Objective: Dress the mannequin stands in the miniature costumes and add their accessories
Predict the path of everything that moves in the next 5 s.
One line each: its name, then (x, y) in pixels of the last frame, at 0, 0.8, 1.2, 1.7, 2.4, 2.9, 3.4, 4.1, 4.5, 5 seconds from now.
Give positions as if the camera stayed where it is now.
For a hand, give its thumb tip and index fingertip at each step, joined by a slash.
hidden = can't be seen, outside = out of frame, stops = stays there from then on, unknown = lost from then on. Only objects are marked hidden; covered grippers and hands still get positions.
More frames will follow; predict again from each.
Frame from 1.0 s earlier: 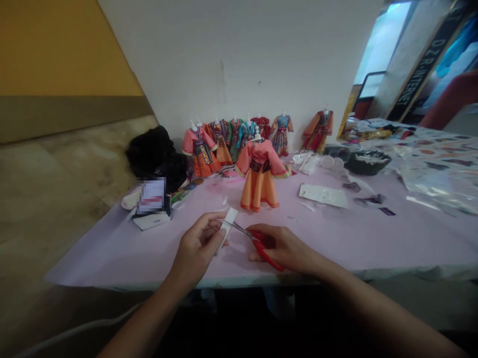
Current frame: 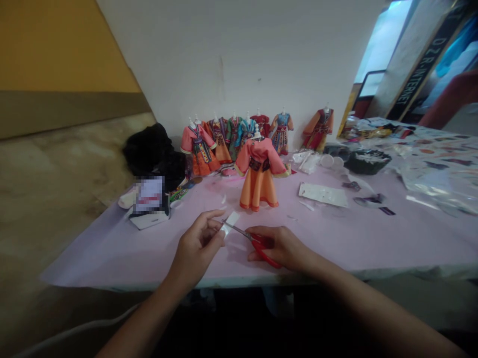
red-handled scissors: (255, 241) (254, 237) (256, 238) (277, 234) (286, 234) stops
thin roll of white tape: (220, 234) (193, 226) (183, 224) stops
small white piece of tape: (234, 218) (229, 220) (232, 221) (243, 172) (245, 161) (244, 167) (249, 167) (229, 162) (218, 165) (206, 164)
mannequin in pink and orange dress: (258, 172) (258, 172) (258, 172) (258, 172) (258, 172) (258, 172) (258, 172) (258, 172) (261, 169) (243, 165)
dark patterned miniature sash: (258, 164) (258, 164) (258, 164) (258, 164) (258, 164) (254, 164) (257, 166) (294, 137) (281, 158) (266, 182)
left hand: (225, 231)/(224, 215) (203, 222)/(204, 221) (235, 222)/(230, 225) (243, 176)/(240, 178) (244, 162)/(242, 165) (241, 169)/(238, 172) (247, 168)/(244, 171) (231, 166)/(227, 165) (220, 168)/(215, 168) (207, 167)/(202, 168)
right hand: (246, 259)/(244, 239) (255, 239)/(248, 225) (259, 239)/(251, 225) (281, 240)/(273, 228) (291, 231)/(279, 227) (258, 174)/(256, 164) (257, 173)/(256, 168) (294, 140)/(290, 139) (255, 124)/(251, 129) (239, 116)/(244, 120)

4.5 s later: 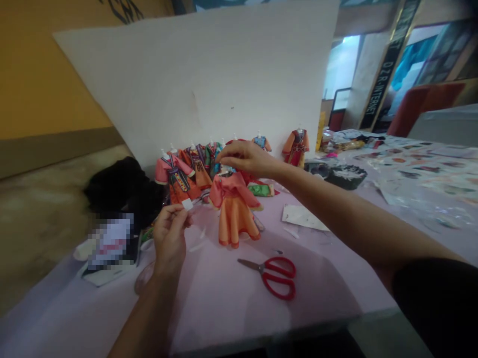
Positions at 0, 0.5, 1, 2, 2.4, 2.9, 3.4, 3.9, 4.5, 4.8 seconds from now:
small white piece of tape: (187, 204) (175, 204) (178, 205) (211, 207) (225, 205) (235, 206) (238, 214) (229, 218) (221, 204) (218, 204)
mannequin in pink and orange dress: (234, 206) (216, 203) (211, 190) stops
dark patterned miniature sash: (255, 190) (242, 217) (242, 217) (245, 221) (251, 230) (269, 248) (269, 258) (241, 249) (242, 242) (241, 240)
left hand: (188, 211)/(183, 210) (173, 210)/(169, 211) (177, 210)/(173, 211) (212, 216)/(207, 213) (233, 220)/(222, 212) (248, 228)/(233, 214) (254, 240)/(239, 223) (240, 239)/(232, 216) (228, 230)/(217, 211) (224, 227)/(214, 210)
right hand: (220, 162)/(218, 166) (205, 153)/(210, 156) (200, 152)/(209, 156) (250, 211)/(250, 212) (257, 210)/(257, 209) (264, 210)/(265, 208) (265, 212)/(267, 211) (249, 248)/(250, 237) (248, 253)/(251, 252) (259, 250)/(258, 244)

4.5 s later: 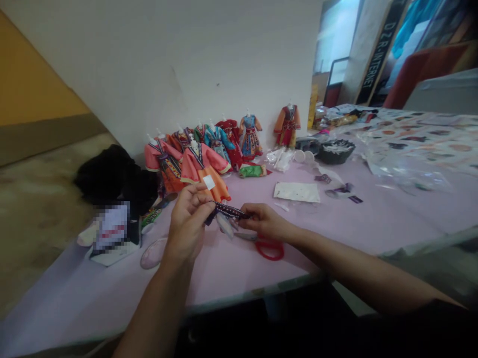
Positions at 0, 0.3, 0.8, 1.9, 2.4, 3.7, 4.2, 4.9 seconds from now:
small white piece of tape: (209, 182) (207, 182) (231, 185) (227, 187) (234, 190) (226, 197) (221, 190) (222, 191)
dark patterned miniature sash: (228, 212) (226, 210) (246, 219) (238, 215) (242, 241) (215, 247) (210, 248) (207, 253)
left hand: (215, 203)/(204, 188) (212, 201)/(202, 187) (239, 211)/(227, 193) (233, 207)/(222, 193) (243, 210)/(232, 196) (229, 213)/(225, 201) (229, 206)/(220, 197) (232, 209)/(221, 198)
right hand: (238, 224)/(241, 224) (248, 221)/(247, 216) (247, 219)/(245, 210) (251, 199)/(257, 199) (245, 209)/(252, 209) (247, 232)/(248, 236) (245, 220)/(248, 217) (230, 213)/(235, 212)

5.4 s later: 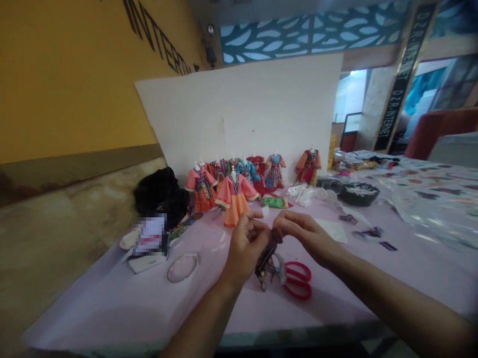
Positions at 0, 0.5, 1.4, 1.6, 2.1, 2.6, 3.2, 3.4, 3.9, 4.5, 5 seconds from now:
small white piece of tape: (265, 212) (266, 213) (269, 214) (270, 215) (273, 214) (274, 216) (263, 215) (266, 217) (268, 214) (262, 212) (264, 220)
dark patterned miniature sash: (267, 255) (267, 256) (271, 252) (270, 252) (281, 243) (288, 232) (263, 241) (268, 241) (272, 238) stops
left hand: (272, 229)/(261, 219) (272, 228)/(261, 217) (275, 227)/(264, 220) (275, 226)/(266, 219) (272, 223)/(268, 219) (282, 237)/(270, 221) (267, 234)/(258, 220) (269, 236)/(260, 221) (272, 233)/(262, 218) stops
right hand: (272, 226)/(279, 237) (274, 225)/(279, 233) (271, 232)/(279, 234) (274, 229)/(280, 231) (290, 215)/(292, 218) (301, 207)/(304, 210) (294, 219)/(286, 222) (290, 226)/(285, 227) (287, 242)/(287, 228) (293, 233)/(293, 232) (292, 231)/(292, 231)

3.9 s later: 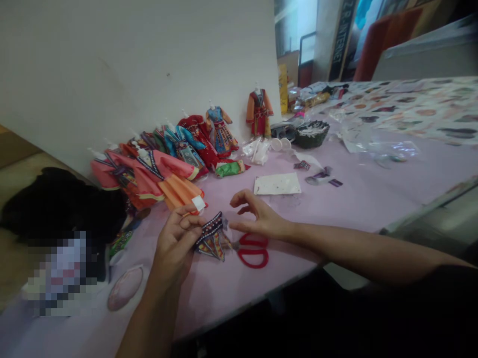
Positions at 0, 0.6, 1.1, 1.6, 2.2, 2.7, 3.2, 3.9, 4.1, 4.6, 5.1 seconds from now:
small white piece of tape: (199, 203) (191, 202) (202, 208) (214, 217) (228, 220) (233, 216) (231, 215) (231, 216) (232, 217) (232, 215) (237, 209)
dark patterned miniature sash: (210, 232) (212, 227) (219, 225) (230, 229) (233, 231) (234, 231) (232, 231) (232, 234) (231, 234) (232, 234) (234, 225)
left hand: (206, 228)/(195, 210) (200, 229)/(187, 210) (209, 223)/(199, 213) (217, 223)/(209, 222) (228, 225)/(224, 224) (232, 225)/(229, 221) (230, 225)/(228, 222) (231, 225)/(230, 221) (232, 225)/(230, 221) (231, 225)/(231, 222) (226, 223)/(229, 215)
right hand: (227, 230)/(230, 209) (236, 215)/(237, 212) (236, 212)/(237, 209) (236, 215)/(235, 212) (235, 216)/(235, 214) (234, 214)/(234, 213) (235, 213)/(235, 213) (234, 213)/(238, 214) (234, 213)/(238, 215) (235, 212)/(238, 214) (236, 207)/(242, 207)

